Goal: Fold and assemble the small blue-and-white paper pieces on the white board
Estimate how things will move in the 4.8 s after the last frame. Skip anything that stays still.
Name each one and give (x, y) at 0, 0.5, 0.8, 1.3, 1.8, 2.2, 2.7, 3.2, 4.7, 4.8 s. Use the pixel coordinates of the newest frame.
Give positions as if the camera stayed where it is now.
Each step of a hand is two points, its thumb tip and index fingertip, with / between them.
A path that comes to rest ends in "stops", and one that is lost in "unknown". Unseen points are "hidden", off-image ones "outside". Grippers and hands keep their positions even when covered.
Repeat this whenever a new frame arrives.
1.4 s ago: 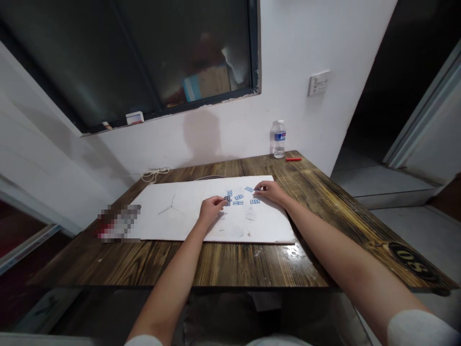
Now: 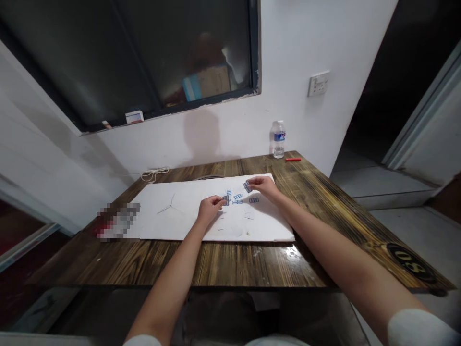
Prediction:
small blue-and-white paper piece: (247, 185) (230, 199) hidden hidden hidden hidden hidden hidden hidden hidden
right hand: (245, 187)/(246, 183) (228, 204)/(231, 201) (226, 206)/(231, 204) (227, 202)/(233, 202) (227, 209)/(234, 205) (230, 200)/(237, 198) (249, 184)/(253, 186) (252, 204)/(253, 198) (251, 199)/(251, 197) (251, 199)/(251, 197)

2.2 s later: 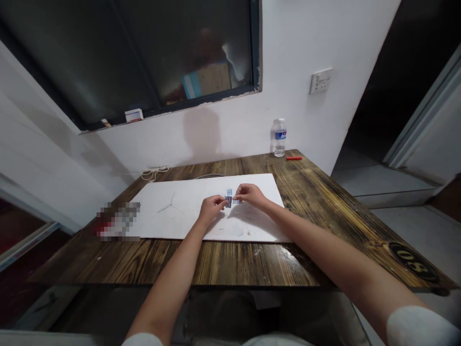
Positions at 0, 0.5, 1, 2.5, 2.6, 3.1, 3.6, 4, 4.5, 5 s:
right hand: (231, 199)/(238, 197) (249, 182)/(254, 184) (253, 203)/(253, 197) (251, 197)/(251, 196) (251, 197)/(252, 196) (250, 200)/(252, 194) (251, 199)/(252, 197) (251, 198)/(252, 196) (251, 198)/(252, 194) (247, 194)/(248, 193)

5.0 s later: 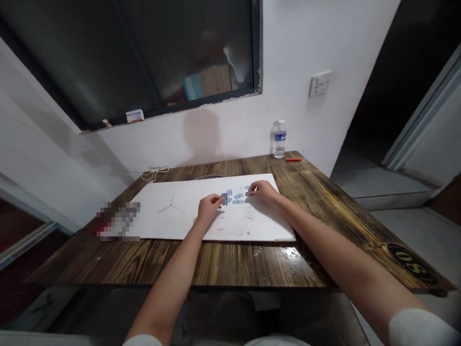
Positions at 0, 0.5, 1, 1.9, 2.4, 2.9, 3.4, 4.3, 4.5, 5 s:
small blue-and-white paper piece: (250, 193) (235, 194) (231, 200) hidden hidden hidden hidden hidden hidden hidden
right hand: (247, 195)/(248, 194) (233, 197)/(237, 201) (230, 201)/(234, 204) (228, 208)/(236, 209) (231, 196)/(238, 203) (249, 184)/(249, 187) (252, 192)/(246, 188) (251, 192)/(250, 192) (250, 195)/(252, 194) (253, 193)/(252, 195)

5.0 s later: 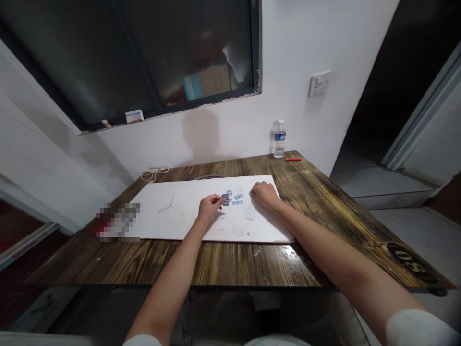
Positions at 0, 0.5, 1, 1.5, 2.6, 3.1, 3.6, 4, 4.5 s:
small blue-and-white paper piece: (251, 193) (251, 192) (251, 191) hidden hidden (251, 191) (241, 189) (233, 196) hidden
right hand: (253, 193)/(252, 195) (254, 198)/(255, 197) (254, 195)/(254, 196) (253, 201)/(253, 200) (256, 195)/(254, 194) (251, 191)/(248, 191) (240, 190)/(241, 192) (230, 197)/(235, 200) (230, 201)/(233, 203)

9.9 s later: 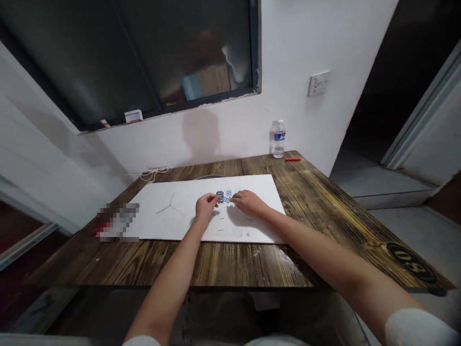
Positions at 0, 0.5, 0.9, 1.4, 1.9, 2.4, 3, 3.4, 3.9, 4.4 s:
left hand: (222, 195)/(219, 199) (223, 196)/(220, 200) (227, 199)/(222, 203) (229, 203)/(225, 206) (230, 205)/(226, 206) (224, 197)/(222, 199) (221, 194)/(218, 196) stops
right hand: (235, 203)/(230, 202) (230, 204)/(228, 205) (231, 201)/(229, 202) (227, 199)/(232, 201) (227, 202)/(232, 202) (232, 193)/(231, 189) (239, 202)/(238, 202) (241, 203)/(240, 204) stops

